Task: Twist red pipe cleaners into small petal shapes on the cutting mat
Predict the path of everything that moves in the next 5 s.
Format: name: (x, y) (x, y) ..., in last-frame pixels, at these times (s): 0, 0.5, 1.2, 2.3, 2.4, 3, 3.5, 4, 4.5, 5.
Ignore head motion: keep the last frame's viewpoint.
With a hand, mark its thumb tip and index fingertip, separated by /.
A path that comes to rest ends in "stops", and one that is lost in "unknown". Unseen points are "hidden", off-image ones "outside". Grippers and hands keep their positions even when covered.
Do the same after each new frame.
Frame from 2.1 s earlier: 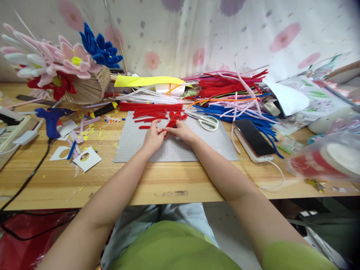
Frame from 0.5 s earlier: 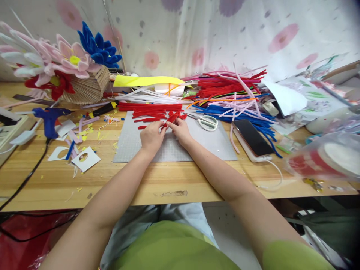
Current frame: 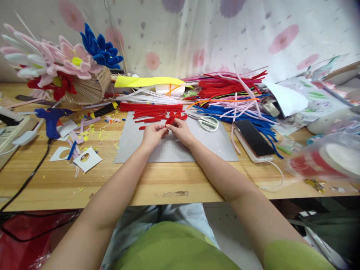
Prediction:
red pipe cleaner petal: (169, 122) (160, 121) (164, 122) (167, 123) (168, 123) (170, 122) (168, 124) (169, 123) (168, 124) (164, 130)
left hand: (168, 128)/(168, 129) (164, 126)/(163, 130) (168, 127)/(165, 129) (167, 132)/(158, 124) (169, 134)/(160, 124) (168, 130)/(160, 120) (169, 134)/(161, 128) (168, 132)/(163, 130) (170, 136)/(159, 131) (162, 127)/(158, 130)
right hand: (165, 125)/(168, 125) (163, 128)/(163, 129) (163, 131)/(164, 132) (162, 127)/(166, 128) (163, 126)/(167, 127) (165, 123)/(168, 125) (163, 128)/(167, 130) (163, 126)/(167, 129) (162, 127)/(165, 130) (161, 134)/(162, 137)

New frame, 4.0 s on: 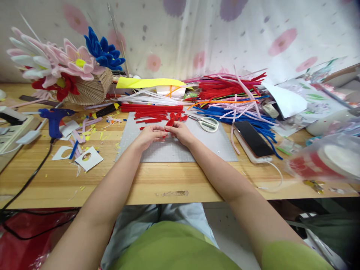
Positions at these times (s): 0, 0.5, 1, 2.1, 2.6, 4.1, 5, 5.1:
red pipe cleaner petal: (169, 124) (169, 125) (164, 131) (162, 127) (159, 128) stops
left hand: (168, 133)/(164, 130) (170, 136)/(159, 131) (162, 127)/(158, 130) (161, 122)/(157, 129) (157, 122)/(153, 128) (160, 121)/(160, 125) (163, 124)/(160, 130) (164, 123)/(162, 129)
right hand: (164, 127)/(167, 129) (162, 127)/(165, 130) (161, 134)/(162, 137) (166, 122)/(167, 130) (164, 127)/(167, 135) (162, 127)/(161, 135) (159, 130)/(157, 135) (159, 130)/(157, 135)

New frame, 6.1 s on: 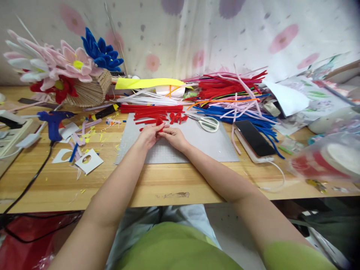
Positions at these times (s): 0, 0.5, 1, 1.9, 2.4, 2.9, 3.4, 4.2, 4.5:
red pipe cleaner petal: (160, 125) (161, 132) (162, 136) (164, 130) (166, 126) (166, 127) (165, 127) stops
left hand: (165, 124)/(167, 124) (166, 132)/(164, 130) (168, 132)/(167, 130) (163, 129)/(161, 131) (164, 129)/(163, 132) (164, 128)/(163, 130) (162, 129)/(162, 131) (161, 128)/(161, 132) (164, 130)/(163, 135)
right hand: (159, 134)/(160, 138) (170, 125)/(166, 123) (167, 130)/(165, 129) (165, 131)/(167, 128) (165, 128)/(166, 127) (165, 128)/(167, 124) stops

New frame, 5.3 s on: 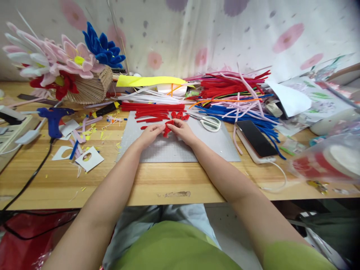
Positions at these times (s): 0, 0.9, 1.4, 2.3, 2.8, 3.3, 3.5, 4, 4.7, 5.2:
red pipe cleaner petal: (168, 128) (172, 130) (168, 125) (158, 125) (158, 124) (160, 127) (164, 129) (169, 125) (170, 122) (173, 126)
left hand: (168, 126)/(167, 134) (173, 131)/(170, 134) (165, 129)/(165, 126) (167, 122)/(163, 126) (166, 122)/(163, 123) (165, 121)/(162, 125) (166, 121)/(163, 125) (175, 134)/(170, 136) (172, 131)/(170, 132) (174, 135)/(174, 138)
right hand: (167, 124)/(168, 125) (164, 125)/(167, 127) (170, 120)/(174, 125) (162, 126)/(165, 132) (163, 126)/(164, 133) (165, 130)/(169, 134) (169, 128)/(173, 132) (166, 126)/(168, 127) (175, 113)/(171, 120) (175, 128)/(171, 124)

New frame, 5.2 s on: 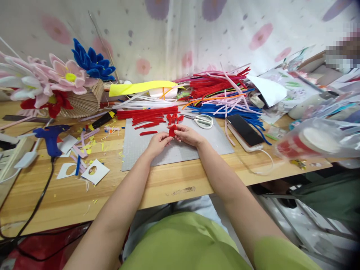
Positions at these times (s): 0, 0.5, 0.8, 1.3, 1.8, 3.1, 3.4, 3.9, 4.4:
red pipe cleaner petal: (172, 130) (173, 129) (174, 128) (174, 134) (189, 124) (183, 123) stops
short red pipe cleaner: (148, 133) (148, 133) (148, 133) (148, 133) (148, 133) (148, 133) (148, 133) (153, 137) (166, 141)
left hand: (173, 138)/(174, 140) (173, 137)/(174, 138) (174, 136)/(174, 138) (175, 138)/(172, 140) (174, 136)/(173, 133) (146, 128)/(146, 129) (143, 127)/(142, 126) (154, 133)/(152, 133) (166, 130)/(157, 129)
right hand: (174, 132)/(169, 128) (172, 130)/(174, 130) (186, 117)/(175, 119) (173, 128)/(176, 131) (189, 119)/(190, 122) (189, 119)/(187, 117) (187, 119)/(185, 119) (185, 121)/(182, 120) (165, 138)/(164, 128)

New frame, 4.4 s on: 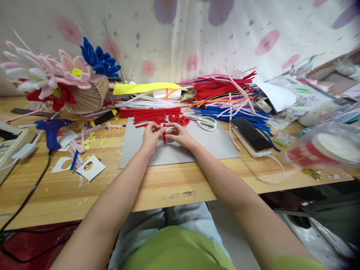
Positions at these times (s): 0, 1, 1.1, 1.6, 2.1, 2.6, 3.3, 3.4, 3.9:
short red pipe cleaner: (164, 136) (163, 139) (168, 137) (173, 127) (176, 128) (173, 127) stops
pair of short red pipe cleaners: (145, 124) (145, 124) (145, 124) (157, 125) (168, 131) (173, 140) (165, 132) stops
left hand: (167, 128)/(158, 128) (167, 135)/(165, 125) (165, 132)/(163, 124) (152, 127)/(152, 128) (163, 132)/(163, 131) (168, 140)/(168, 136) (161, 127)/(158, 126) (160, 125)/(157, 125) (161, 124)/(159, 124)
right hand: (165, 137)/(165, 127) (172, 132)/(167, 126) (171, 132)/(167, 127) (173, 132)/(169, 127) (177, 123)/(178, 122) (174, 124)/(173, 123) (171, 130)/(168, 131) stops

